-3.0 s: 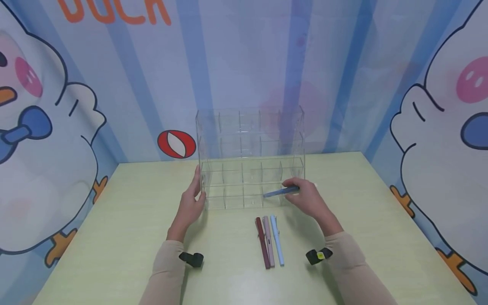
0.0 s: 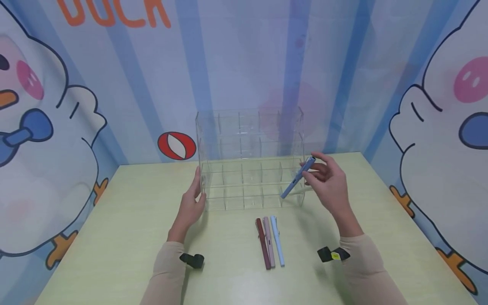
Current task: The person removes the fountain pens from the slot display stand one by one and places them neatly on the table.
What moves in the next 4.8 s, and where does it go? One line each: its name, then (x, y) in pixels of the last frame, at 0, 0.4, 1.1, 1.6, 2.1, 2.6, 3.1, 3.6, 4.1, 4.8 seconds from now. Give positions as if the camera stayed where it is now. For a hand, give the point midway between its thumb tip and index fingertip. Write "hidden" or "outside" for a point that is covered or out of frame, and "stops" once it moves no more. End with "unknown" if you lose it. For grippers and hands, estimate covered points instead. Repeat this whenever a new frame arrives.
steel-blue fountain pen: (298, 178) (303, 179) (306, 205) (305, 218) (299, 225) (296, 234) (291, 238) (289, 241) stops
right hand: (301, 163) (305, 162) (300, 180) (297, 193) (290, 201) (287, 209) (283, 213) stops

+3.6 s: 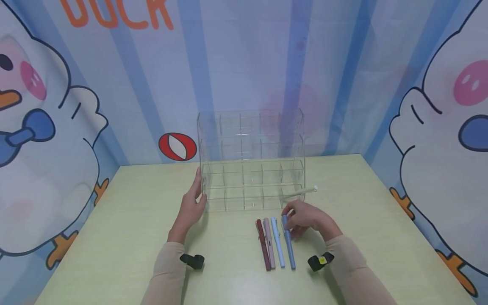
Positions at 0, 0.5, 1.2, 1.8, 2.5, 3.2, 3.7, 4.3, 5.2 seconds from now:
right hand: (280, 216) (279, 217) (280, 216) (280, 217) (286, 210) (295, 186) (301, 178) (296, 186) (302, 184)

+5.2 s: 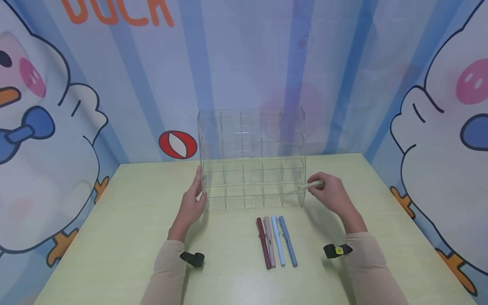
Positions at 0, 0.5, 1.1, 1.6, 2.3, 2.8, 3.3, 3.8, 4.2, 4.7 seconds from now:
pale green fountain pen: (306, 186) (311, 179) (314, 178) (315, 179) (326, 183) (332, 199) (331, 212) (329, 223) (324, 228) (317, 233)
right hand: (302, 182) (308, 172) (313, 163) (316, 162) (323, 162) (325, 175) (322, 186) (319, 198) (313, 204) (307, 208)

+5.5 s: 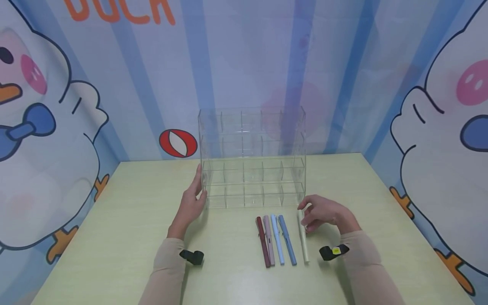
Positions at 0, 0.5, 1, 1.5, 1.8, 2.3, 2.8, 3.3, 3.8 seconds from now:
right hand: (295, 211) (293, 212) (290, 213) stops

